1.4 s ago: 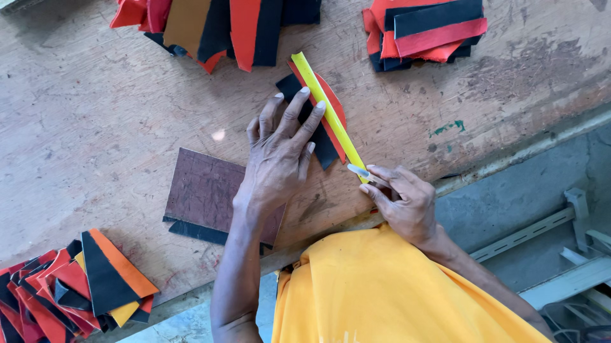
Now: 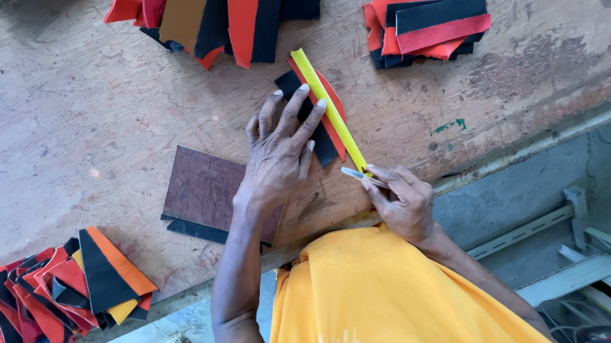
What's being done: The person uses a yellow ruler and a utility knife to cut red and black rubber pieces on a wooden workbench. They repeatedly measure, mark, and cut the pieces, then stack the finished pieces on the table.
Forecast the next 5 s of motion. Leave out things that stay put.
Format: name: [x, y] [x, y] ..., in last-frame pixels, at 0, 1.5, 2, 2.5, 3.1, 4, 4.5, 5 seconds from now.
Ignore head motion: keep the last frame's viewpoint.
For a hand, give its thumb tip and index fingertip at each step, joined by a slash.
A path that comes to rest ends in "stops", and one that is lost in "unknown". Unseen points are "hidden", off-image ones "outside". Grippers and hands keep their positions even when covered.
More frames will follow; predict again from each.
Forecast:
yellow ruler: [330, 112] [329, 112] [329, 116] [322, 117] [320, 118] [326, 118] [379, 76] [386, 91]
clear ballpoint pen: [367, 179] [362, 180] [422, 141] [392, 110] [375, 105] [361, 111] [414, 108] [416, 128]
curved red and black rubber piece: [315, 111] [314, 112] [314, 111] [306, 107] [305, 108] [308, 113] [314, 110] [301, 115]
left hand: [308, 146]/[323, 105] [309, 147]/[322, 104] [307, 148]/[323, 103] [330, 138]/[312, 106] [330, 142]/[313, 109] [295, 115]/[263, 89] [308, 112]/[292, 82] [287, 98]/[284, 66]
right hand: [367, 182]/[371, 164] [363, 182]/[366, 164] [403, 160]/[388, 157] [355, 122]/[356, 118] [337, 107]/[340, 105] [349, 134]/[368, 128] [408, 125]/[418, 125] [401, 144]/[406, 142]

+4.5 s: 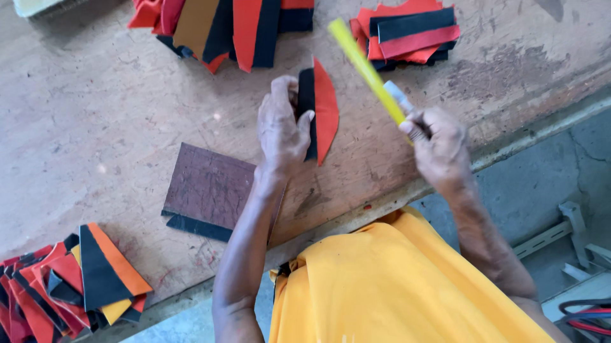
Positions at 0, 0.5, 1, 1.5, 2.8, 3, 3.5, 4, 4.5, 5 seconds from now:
yellow ruler: [375, 82] [382, 96] [331, 128] [337, 125] [335, 130] [335, 130] [336, 129] [334, 126] stops
clear ballpoint pen: [409, 110] [411, 129] [356, 160] [361, 171] [359, 180] [360, 180] [360, 181] [359, 178] [409, 146] [374, 92]
curved red and black rubber piece: [316, 111] [304, 115] [309, 112] [312, 109] [313, 116] [313, 117] [314, 116] [313, 114] [310, 115] [305, 116]
left hand: [311, 114]/[297, 87] [292, 101]/[289, 72] [311, 127]/[311, 94] [313, 127]/[312, 96] [312, 132]/[312, 100] [312, 133]/[312, 100] [313, 133]/[313, 101] [311, 129]/[310, 95] [308, 134]/[316, 100] [315, 130]/[311, 102]
right hand: [404, 125]/[413, 125] [398, 144]/[402, 142] [351, 172]/[365, 166] [368, 175]/[369, 147] [361, 185]/[364, 151] [362, 184]/[366, 152] [363, 185]/[365, 152] [362, 182]/[364, 149] [388, 152]/[375, 143] [336, 103]/[340, 100]

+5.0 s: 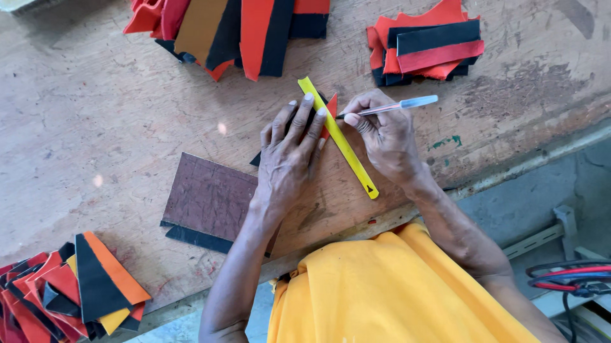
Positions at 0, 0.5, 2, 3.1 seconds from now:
yellow ruler: [339, 138] [337, 136] [397, 123] [343, 159]
clear ballpoint pen: [387, 108] [371, 89] [416, 132] [370, 176]
curved red and black rubber piece: [312, 127] [310, 125] [305, 115] [306, 132]
left hand: [322, 142]/[320, 112] [323, 141]/[319, 109] [288, 115]/[270, 103] [298, 152]/[285, 130]
right hand: [347, 116]/[351, 114] [332, 101]/[339, 98] [410, 150]/[420, 143] [365, 190]/[366, 182]

